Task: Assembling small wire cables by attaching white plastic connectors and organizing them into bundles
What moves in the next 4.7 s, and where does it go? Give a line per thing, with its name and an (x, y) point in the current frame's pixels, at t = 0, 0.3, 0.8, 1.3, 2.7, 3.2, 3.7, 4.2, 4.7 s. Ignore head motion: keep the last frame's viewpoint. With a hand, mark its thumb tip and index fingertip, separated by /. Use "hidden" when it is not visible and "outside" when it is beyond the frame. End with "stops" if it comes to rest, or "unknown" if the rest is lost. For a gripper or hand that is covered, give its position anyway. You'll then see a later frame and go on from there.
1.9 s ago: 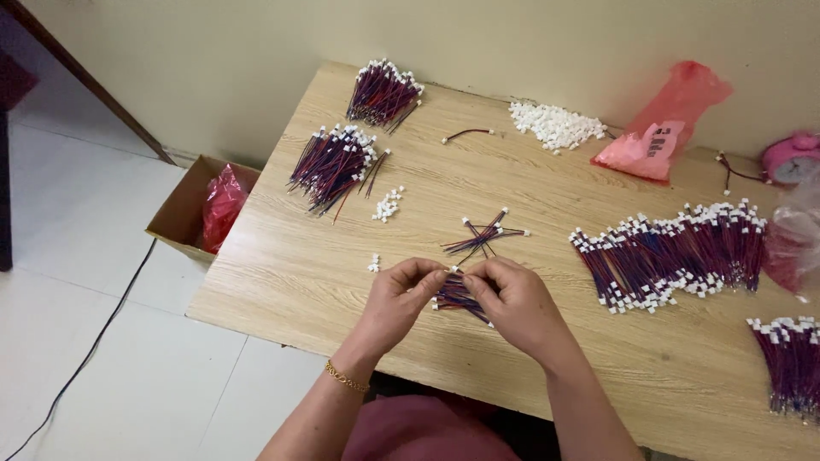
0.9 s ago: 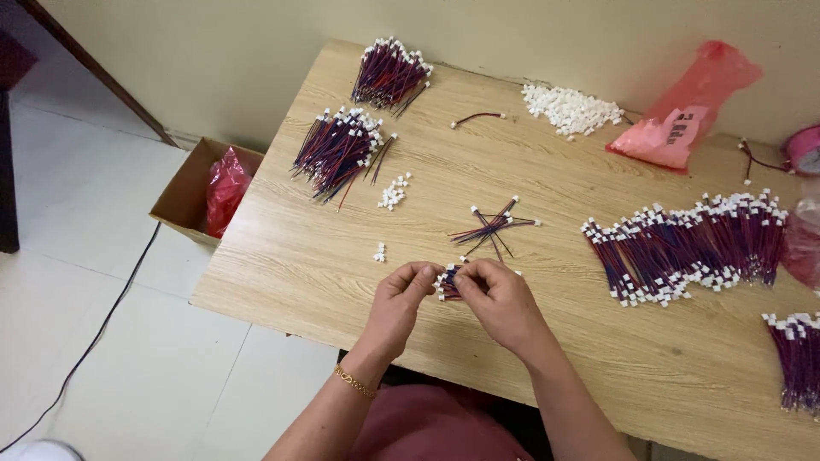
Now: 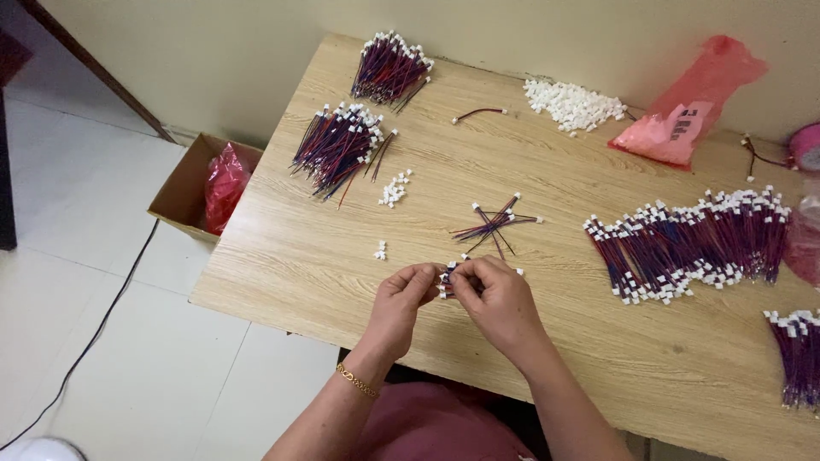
left hand: (434, 266)/(444, 270) (440, 271)/(443, 271) (434, 271)/(442, 272) (436, 272)/(442, 273) (399, 256)/(405, 252) (434, 276)/(435, 276) (434, 278)/(434, 277) (380, 265)/(380, 255) (381, 257)/(376, 251)

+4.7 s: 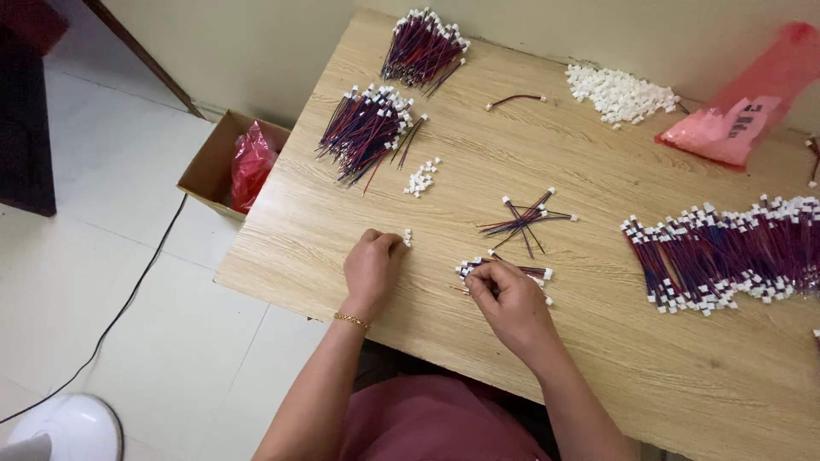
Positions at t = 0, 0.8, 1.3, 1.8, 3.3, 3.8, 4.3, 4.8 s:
red and blue wire cable: (510, 270) (514, 281) (521, 284) (523, 284) (521, 280) stops
small white plastic connector: (401, 246) (469, 270) (475, 278) (478, 281) (484, 288) (482, 289) (476, 277) (477, 277)
left hand: (405, 248)/(401, 242) (467, 275)/(469, 262) (470, 283)/(477, 270) (472, 284)/(479, 272) (477, 288)/(482, 279) (478, 289)/(484, 279) (473, 275)/(481, 265) (473, 278)/(479, 268)
right hand: (471, 283)/(470, 284) (493, 287)/(494, 287) (495, 292)/(498, 295) (496, 296)/(498, 299) (496, 296)/(494, 297) (493, 298)/(491, 299) (489, 295)/(488, 290) (495, 291)/(499, 293)

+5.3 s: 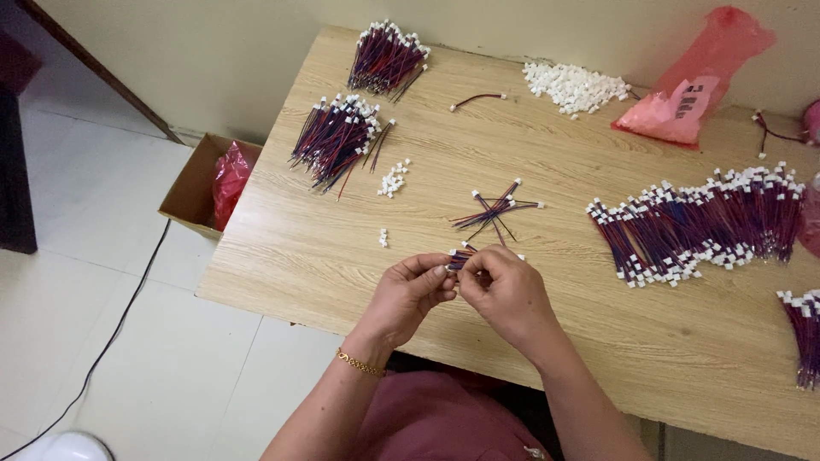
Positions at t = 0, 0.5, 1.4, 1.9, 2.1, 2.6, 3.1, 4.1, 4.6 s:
red and blue wire cable: (491, 216) (491, 216) (449, 230) (494, 253) (491, 254) (485, 269) (487, 264) stops
left hand: (444, 270)/(449, 261) (451, 272)/(455, 265) (443, 217)/(450, 211) (468, 268)/(474, 268) (451, 268)/(454, 269) (458, 278)/(459, 276) (466, 266)/(467, 265) (446, 256)/(450, 257) (438, 264)/(441, 260)
right hand: (462, 274)/(467, 276) (482, 258)/(486, 255) (462, 268)/(468, 263) (511, 236)/(505, 240) (529, 236)/(527, 244) (472, 276)/(468, 272) (468, 270)/(465, 273) (466, 266)/(464, 268) (461, 272)/(459, 270)

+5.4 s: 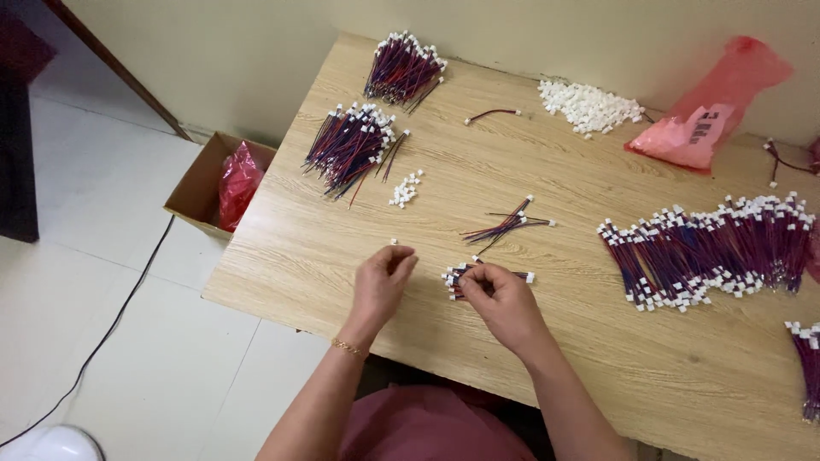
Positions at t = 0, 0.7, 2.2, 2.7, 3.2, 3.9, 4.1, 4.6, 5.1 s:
red and blue wire cable: (523, 220) (523, 220) (523, 220) (523, 220) (523, 220) (523, 220) (524, 221) (547, 202) (492, 271)
small white plastic connector: (413, 255) (465, 284) (459, 278) (460, 278) (461, 278) hidden hidden hidden hidden
left hand: (416, 264)/(414, 255) (458, 280)/(464, 271) (450, 276)/(455, 268) (451, 276)/(458, 269) (452, 276)/(459, 269) (454, 278)/(455, 271) (447, 277)/(448, 265) (444, 261)/(441, 240) (508, 276)/(510, 247)
right hand: (461, 285)/(459, 285) (481, 296)/(479, 298) (472, 293)/(467, 283) (476, 289)/(482, 292) (478, 288)/(484, 289) (521, 249)/(525, 239) (554, 228)/(560, 213) (567, 211)/(571, 202) (512, 280)/(517, 253)

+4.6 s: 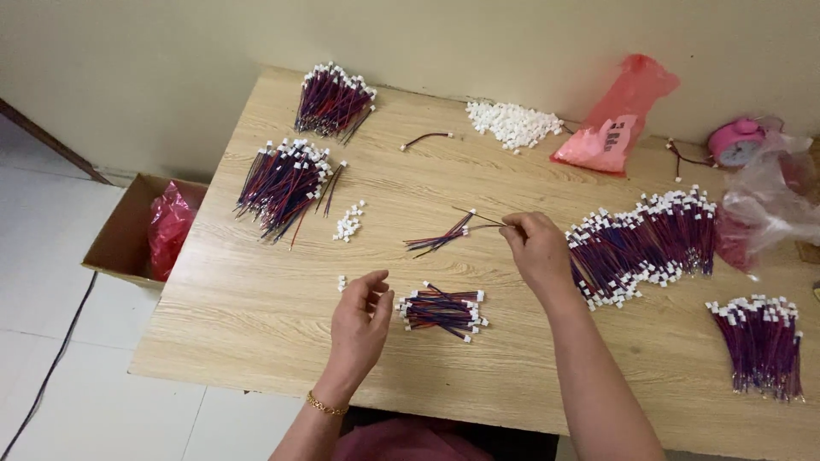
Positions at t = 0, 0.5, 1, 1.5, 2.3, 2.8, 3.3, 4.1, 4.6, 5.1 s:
red and blue wire cable: (484, 220) (433, 324) (460, 331) (442, 335) (443, 316) (443, 315) (438, 312) (456, 333) stops
small white plastic connector: hidden hidden hidden hidden hidden hidden (339, 288) (410, 319) stops
left hand: (390, 294)/(385, 274) (447, 314)/(446, 283) (404, 327)/(408, 324) (418, 329)/(418, 333) (408, 316)/(412, 314) (354, 306)/(341, 295) (343, 293)/(335, 291) (404, 321)/(412, 307) (408, 321)/(417, 312) (409, 325)/(416, 315)
right hand: (503, 227)/(505, 219) (454, 314)/(454, 288) (494, 312)/(502, 288) (428, 327)/(420, 323) (428, 315)/(424, 306) (427, 320)/(426, 320) (415, 323)/(413, 321) (432, 335)/(433, 333) stops

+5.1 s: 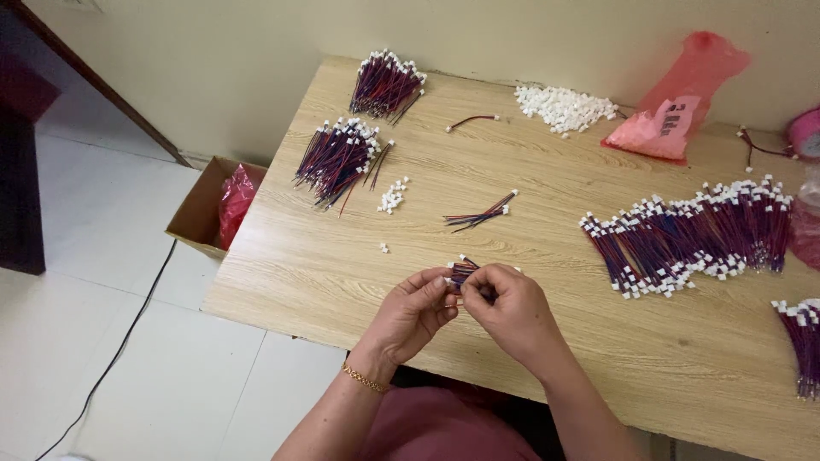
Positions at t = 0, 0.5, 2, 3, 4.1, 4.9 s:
red and blue wire cable: (475, 216) (475, 216) (475, 216) (475, 216) (478, 218) (476, 237)
small white plastic connector: (447, 280) (455, 284) (449, 272) (452, 271) (440, 262) hidden
left hand: (443, 281)/(450, 273) (449, 283)/(453, 279) (447, 267)/(455, 261) (449, 271)/(454, 266) (432, 272)/(435, 263) (466, 251)/(465, 224)
right hand: (464, 289)/(466, 291) (461, 289)/(462, 292) (458, 285)/(456, 276) (465, 277)/(471, 281) (505, 218)/(509, 205) (506, 224)/(504, 220)

